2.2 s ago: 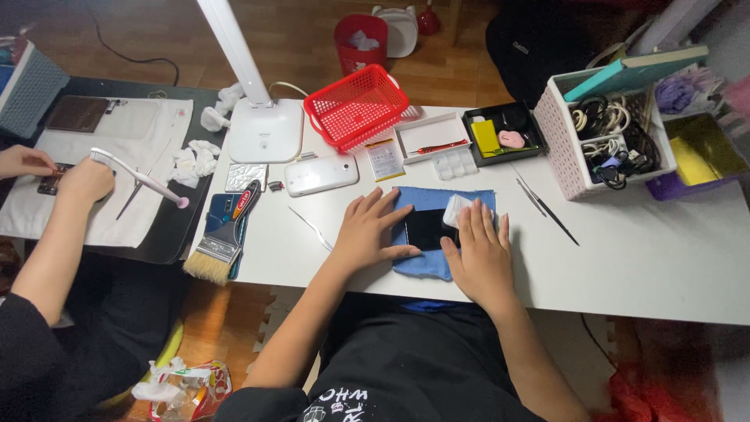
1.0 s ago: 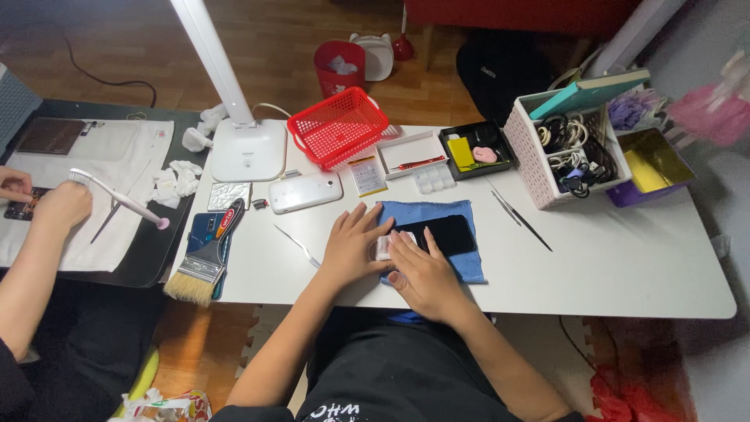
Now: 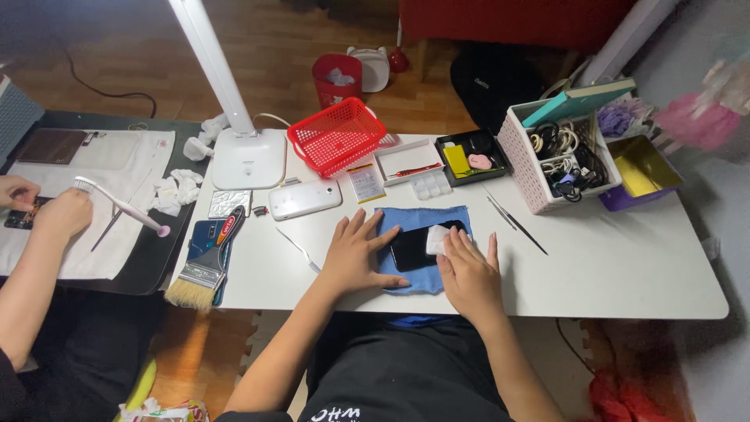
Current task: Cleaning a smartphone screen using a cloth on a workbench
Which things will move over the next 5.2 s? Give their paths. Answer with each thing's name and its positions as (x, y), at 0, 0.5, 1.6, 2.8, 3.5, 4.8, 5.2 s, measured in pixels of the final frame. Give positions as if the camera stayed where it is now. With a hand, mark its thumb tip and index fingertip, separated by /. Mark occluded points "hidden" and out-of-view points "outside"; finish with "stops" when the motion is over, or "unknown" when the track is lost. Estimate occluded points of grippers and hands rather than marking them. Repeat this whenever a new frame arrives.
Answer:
folded white wipe: (439, 240) (423, 243) (400, 235) (398, 248) (396, 249) (484, 266) (524, 262)
left hand: (405, 288)/(398, 228) (405, 279)/(398, 229) (401, 275)/(393, 235) (403, 277)/(397, 233) (403, 279)/(397, 233) (403, 281)/(398, 233) (384, 256)/(376, 216)
right hand: (438, 258)/(444, 237) (417, 263)/(428, 240) (390, 251)/(399, 230) (401, 255)/(395, 246) (402, 254)/(391, 246) (497, 270)/(491, 260) (563, 261)/(559, 241)

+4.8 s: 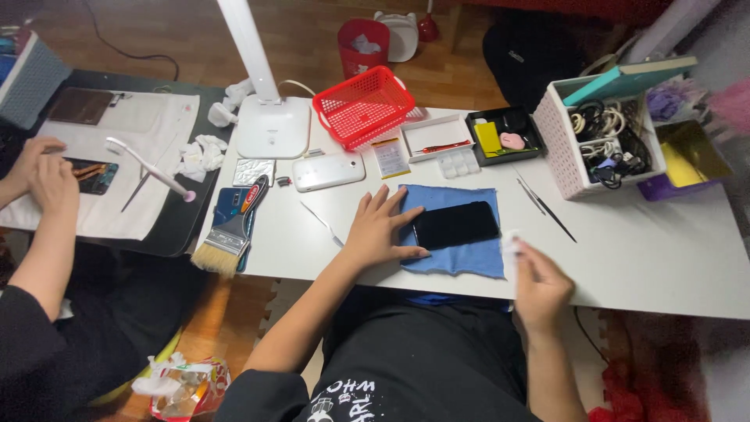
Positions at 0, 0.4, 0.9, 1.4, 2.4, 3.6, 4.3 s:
folded white wipe: (510, 247) (552, 246) (599, 245) (590, 243) (593, 243) (601, 249) (601, 249)
small crumpled white tissue: (221, 115) (221, 115) (221, 115) hidden hidden (438, 152) (443, 158)
left hand: (425, 258)/(422, 209) (409, 231)/(402, 189) (351, 213)/(340, 189) (243, 110)/(247, 106) (206, 93)/(220, 85) (436, 162)/(427, 135) (433, 165)/(427, 164)
right hand: (524, 252)/(518, 241) (594, 247)/(591, 227) (599, 254)/(604, 234) (588, 250)/(596, 234) (589, 247)/(596, 233) (440, 161)/(447, 135) (426, 167)/(439, 140)

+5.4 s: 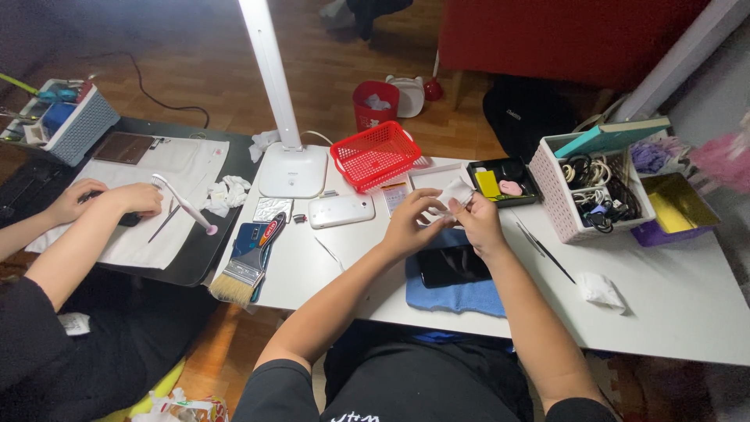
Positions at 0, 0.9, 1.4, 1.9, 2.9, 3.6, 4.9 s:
small crumpled white tissue: (455, 197) (439, 218) (445, 207) (452, 215) (445, 211) (436, 218) (447, 213)
left hand: (448, 220)/(444, 209) (433, 199)/(427, 198) (448, 216)/(442, 211) (432, 214)/(436, 207) (419, 202)/(423, 203) (431, 211)/(425, 188) (436, 205)/(439, 208)
right hand: (449, 197)/(450, 194) (428, 221)/(429, 201) (442, 203)/(445, 197) (456, 211)/(453, 200) (463, 207)/(454, 200) (437, 217)/(441, 204) (464, 199)/(451, 196)

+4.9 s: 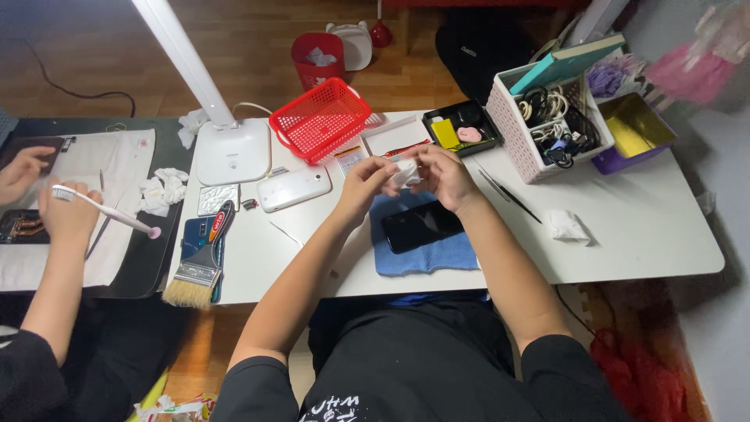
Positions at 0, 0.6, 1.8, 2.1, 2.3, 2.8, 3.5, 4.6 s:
small crumpled white tissue: (405, 173) (465, 146) (388, 223) (390, 233) (400, 244) (401, 231) (416, 228) (430, 222)
left hand: (393, 167)/(397, 169) (426, 264)/(429, 239) (408, 278)/(404, 270) stops
right hand: (422, 156)/(408, 155) (453, 147)/(464, 141) (390, 228)/(383, 224) (397, 243)/(385, 239) (411, 252)/(396, 250) (408, 241)/(393, 239) (423, 235)/(410, 230) (431, 226)/(426, 224)

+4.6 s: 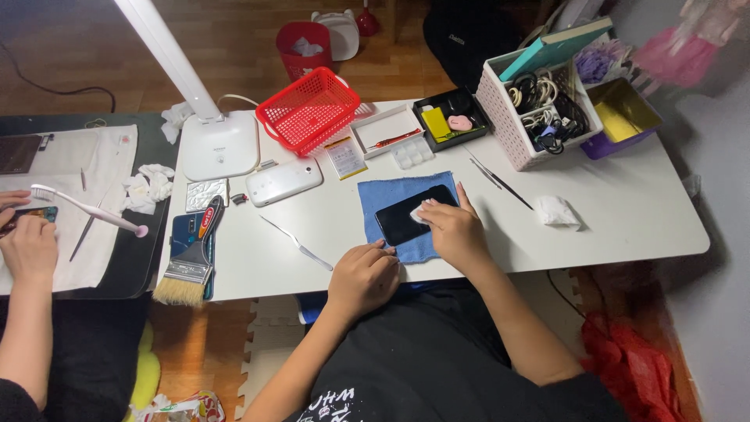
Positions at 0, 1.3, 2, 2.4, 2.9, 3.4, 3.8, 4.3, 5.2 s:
small crumpled white tissue: (422, 212) (448, 218) (429, 221) (410, 202) (400, 226) (390, 236) (383, 224) (474, 137) (220, 153)
right hand: (423, 217)/(419, 215) (453, 226)/(445, 221) (439, 230)/(425, 224) (419, 208)/(405, 202) (410, 236)/(393, 228) (398, 250)/(387, 238) (390, 233)/(378, 224) (486, 135)/(489, 126) (267, 152)/(243, 132)

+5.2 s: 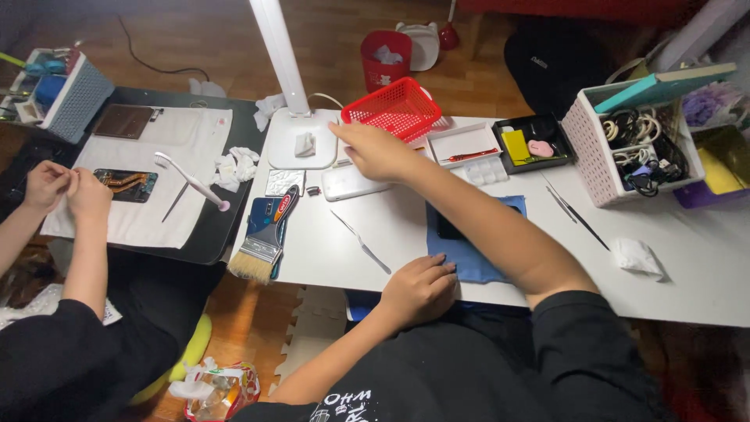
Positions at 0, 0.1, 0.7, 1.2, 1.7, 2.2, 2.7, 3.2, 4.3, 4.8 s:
black smartphone: (475, 223) (475, 223) (480, 222) (478, 222) (480, 228) (477, 230) (479, 213) (480, 217) (486, 217) (485, 206)
left hand: (455, 286)/(453, 279) (456, 287)/(454, 278) (457, 284)/(453, 277) (456, 283)/(453, 277) (458, 284)/(453, 276) (458, 286)/(454, 275) (458, 285)/(461, 268) (436, 258)/(425, 233) (448, 268)/(444, 268) (449, 270)/(444, 271)
right hand: (351, 148)/(332, 127) (384, 167)/(372, 154) (498, 255)/(489, 206) (494, 254)/(489, 203) (490, 200)/(489, 211) (476, 208)/(471, 213) (479, 189)/(473, 193) (483, 194)/(476, 197) (488, 204)/(484, 203) (491, 192)/(483, 196)

